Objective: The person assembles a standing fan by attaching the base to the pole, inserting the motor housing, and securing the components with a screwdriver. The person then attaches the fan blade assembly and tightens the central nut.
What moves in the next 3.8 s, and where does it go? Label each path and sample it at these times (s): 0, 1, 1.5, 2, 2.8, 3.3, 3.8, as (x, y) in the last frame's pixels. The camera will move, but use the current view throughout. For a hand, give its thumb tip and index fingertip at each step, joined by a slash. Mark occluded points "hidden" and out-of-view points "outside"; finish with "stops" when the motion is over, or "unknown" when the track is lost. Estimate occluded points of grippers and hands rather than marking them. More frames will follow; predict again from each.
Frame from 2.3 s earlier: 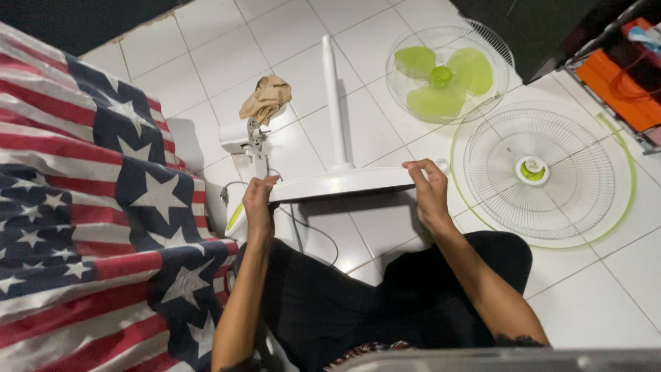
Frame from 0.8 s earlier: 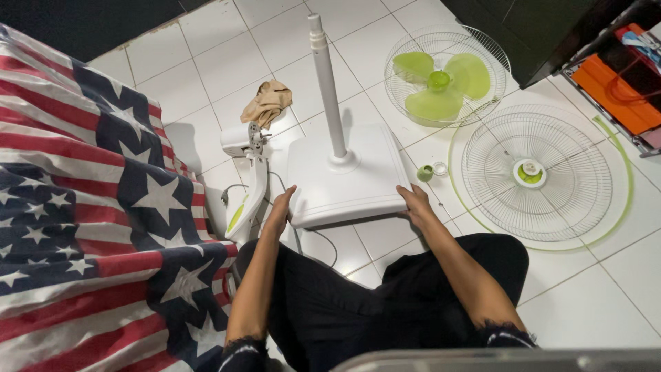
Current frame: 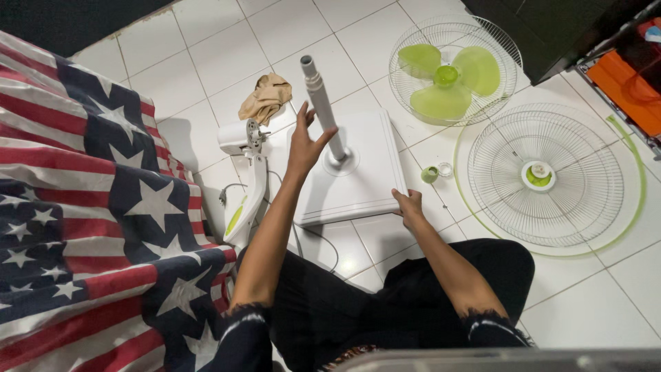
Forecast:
white fan stand with square base and pole: (339, 156) (343, 159) (344, 159) (347, 166) (344, 187) stops
left hand: (334, 129)/(305, 105) (344, 109)/(328, 109) (349, 110)/(329, 109) (350, 121)/(332, 118) (351, 143)/(335, 136) stops
right hand: (393, 190)/(397, 193) (391, 192)/(406, 193) (390, 195)/(399, 189) (389, 206)/(395, 196) (330, 126)/(327, 113) (325, 120)/(339, 115) (324, 131)/(335, 102)

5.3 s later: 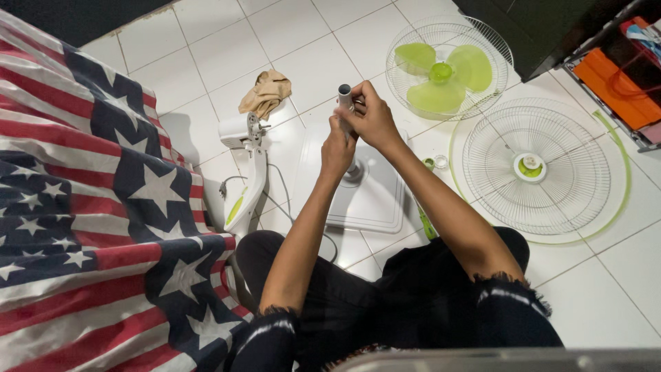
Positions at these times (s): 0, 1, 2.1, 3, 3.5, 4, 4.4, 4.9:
green plastic locking collar: (429, 164) (429, 164) (429, 164) (421, 177) (424, 165) (428, 160) (415, 156) (371, 90)
left hand: (355, 131)/(341, 120) (336, 97)/(349, 97) (352, 99)/(346, 97) (352, 102)/(346, 101) (352, 98)/(346, 100) (353, 101)/(349, 92) (354, 111)/(338, 88) (356, 118)/(335, 93)
right hand: (335, 113)/(349, 98) (450, 162)/(452, 157) (447, 176)/(445, 174) (423, 187)/(421, 174) (433, 169)/(429, 166) (437, 151)/(413, 141) (416, 158)/(416, 131) (370, 89)/(377, 64)

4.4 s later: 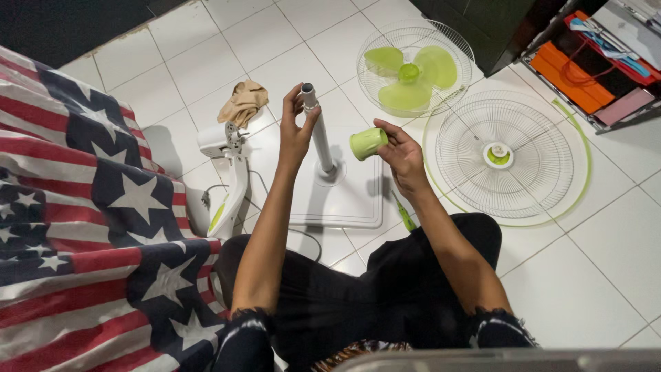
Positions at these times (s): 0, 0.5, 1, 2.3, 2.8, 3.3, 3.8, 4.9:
green plastic locking collar: (368, 143) (325, 81) (304, 98) (307, 111) stops
left hand: (318, 109)/(301, 88) (321, 116)/(299, 93) (318, 122)/(296, 95) (321, 125)/(299, 104) (320, 127)/(300, 106) (321, 129)/(301, 106) (325, 126)/(300, 107) (318, 130)/(300, 107)
right hand: (378, 148)/(378, 124) (327, 85)/(331, 61) (295, 105)/(298, 86) (315, 128)/(324, 87) (310, 121)/(319, 79) (314, 122)/(325, 90) (327, 120)/(333, 101) (292, 114)/(317, 100)

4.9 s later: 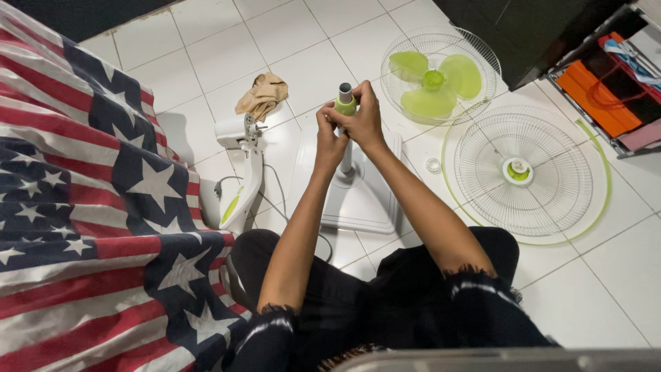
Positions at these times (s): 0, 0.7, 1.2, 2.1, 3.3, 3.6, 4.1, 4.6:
left hand: (349, 128)/(333, 103) (352, 124)/(334, 102) (353, 124)/(334, 103) (343, 118)/(341, 97) (350, 120)/(345, 93) (359, 124)/(341, 95) (359, 107)/(338, 97) (353, 114)/(341, 86)
right hand: (326, 110)/(352, 97) (350, 119)/(355, 99) (339, 116)/(345, 92) (338, 111)/(347, 97) (349, 111)/(347, 92) (344, 107)/(353, 94) (332, 103)/(354, 101) (349, 110)/(344, 88)

